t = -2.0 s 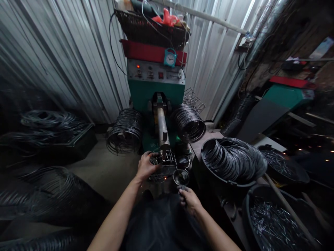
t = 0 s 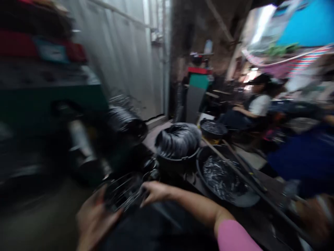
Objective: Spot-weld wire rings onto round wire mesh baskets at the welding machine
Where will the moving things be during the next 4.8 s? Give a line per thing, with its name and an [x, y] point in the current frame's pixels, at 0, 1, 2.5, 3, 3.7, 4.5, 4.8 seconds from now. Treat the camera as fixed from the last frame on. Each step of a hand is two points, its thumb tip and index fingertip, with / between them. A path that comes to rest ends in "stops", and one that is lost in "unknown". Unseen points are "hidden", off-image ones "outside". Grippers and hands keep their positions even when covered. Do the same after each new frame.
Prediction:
round wire mesh basket: [124, 194] [116, 192] [105, 180] [103, 179] [97, 186] [111, 193] [120, 189]
bunch of short wire pieces: hidden [126, 196] [112, 179] [117, 173] [153, 182] [160, 192] [142, 184]
left hand: [127, 199]/[117, 183] [113, 207]/[107, 192] [103, 190]/[97, 179] [101, 185]/[94, 177] [94, 199]/[73, 194] [110, 208]/[84, 198] [117, 201]/[97, 187]
right hand: [141, 213]/[141, 200] [123, 204]/[116, 202] [115, 183]/[106, 185] [111, 176]/[109, 176] [149, 177]/[150, 176] [156, 191]/[155, 190] [141, 192]/[137, 187]

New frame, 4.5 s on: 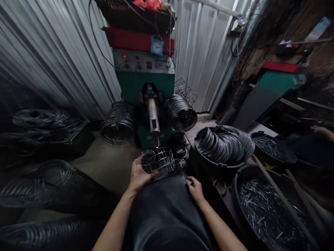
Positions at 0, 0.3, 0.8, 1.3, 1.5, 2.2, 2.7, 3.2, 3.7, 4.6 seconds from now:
round wire mesh basket: [158, 161] [164, 162] [163, 162] [160, 160] [160, 158] [156, 152] [156, 149] [157, 145] [153, 150] [157, 163]
bunch of short wire pieces: [190, 183] [180, 167] [169, 167] [166, 168] [166, 166] [162, 157] [163, 153] [167, 147] [180, 166] [183, 173]
left hand: [155, 171]/[144, 155] [160, 169]/[152, 152] [161, 171]/[158, 153] [158, 170]/[155, 151] [156, 168]/[154, 150] [156, 160]/[152, 145] [156, 155]/[151, 141] [155, 150]/[150, 137] [148, 156]/[140, 143] [153, 171]/[147, 154]
right hand: [187, 179]/[186, 178] [178, 173]/[176, 167] [167, 167]/[163, 166] [165, 171]/[160, 168] [164, 168]/[159, 167] [160, 160]/[156, 158] [161, 154]/[158, 149] [163, 147]/[161, 147] [178, 160]/[178, 160] [180, 175]/[177, 174]

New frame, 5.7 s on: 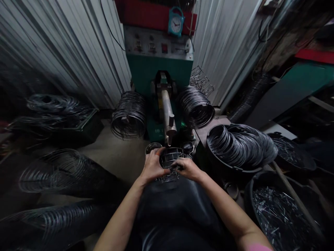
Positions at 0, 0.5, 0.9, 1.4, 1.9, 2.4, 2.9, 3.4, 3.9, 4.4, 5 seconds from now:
round wire mesh basket: [171, 159] [169, 152] [169, 149] [170, 146] [167, 142] [165, 143] [161, 149] [173, 167] [174, 163] [171, 158] [169, 152]
bunch of short wire pieces: [177, 167] [175, 160] [175, 156] [190, 174] [193, 179] [198, 176] [197, 184] [182, 166] [178, 173] [175, 167] [175, 159]
left hand: [168, 169]/[165, 148] [165, 161]/[164, 143] [168, 157]/[163, 140] [167, 153]/[161, 137] [164, 148]/[157, 135] [163, 150]/[153, 134] [157, 158]/[148, 148] [170, 177]/[170, 155] [168, 174]/[166, 153] [165, 167]/[164, 147] [168, 158]/[165, 142]
right hand: [174, 170]/[170, 167] [172, 162]/[168, 160] [172, 158]/[168, 155] [184, 165]/[184, 164] [188, 171]/[186, 169] [192, 174]/[191, 174] [193, 183]/[192, 183] [179, 172]/[178, 168] [175, 177]/[170, 171] [174, 170]/[168, 167] [172, 159]/[168, 158]

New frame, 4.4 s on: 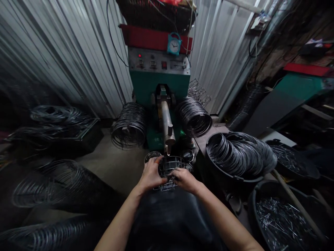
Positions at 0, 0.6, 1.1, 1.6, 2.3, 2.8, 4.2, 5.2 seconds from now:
round wire mesh basket: [170, 167] [168, 161] [169, 156] [167, 152] [171, 161] [169, 163] [168, 189] [34, 183]
bunch of short wire pieces: [174, 177] [174, 168] [179, 164] [194, 192] [196, 184] [197, 179] hidden [179, 174]
left hand: [164, 177]/[163, 157] [167, 168]/[164, 151] [166, 162]/[161, 146] [165, 156]/[159, 143] [166, 168]/[162, 151] [166, 162]/[161, 149] [152, 196]/[153, 197] [44, 192]/[49, 193]
right hand: [173, 180]/[167, 177] [171, 169]/[167, 168] [174, 164]/[172, 159] [192, 185]/[191, 186] unknown

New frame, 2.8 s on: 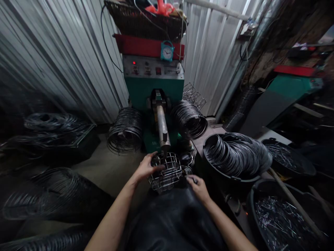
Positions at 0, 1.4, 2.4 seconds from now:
round wire mesh basket: [165, 166] [164, 192] [26, 193]
bunch of short wire pieces: [194, 181] hidden [175, 177]
left hand: [163, 165]/[157, 153] [148, 201]/[150, 201] [37, 202]/[41, 203]
right hand: [187, 177]/[184, 177] [169, 155]/[172, 159] [167, 181]/[169, 181]

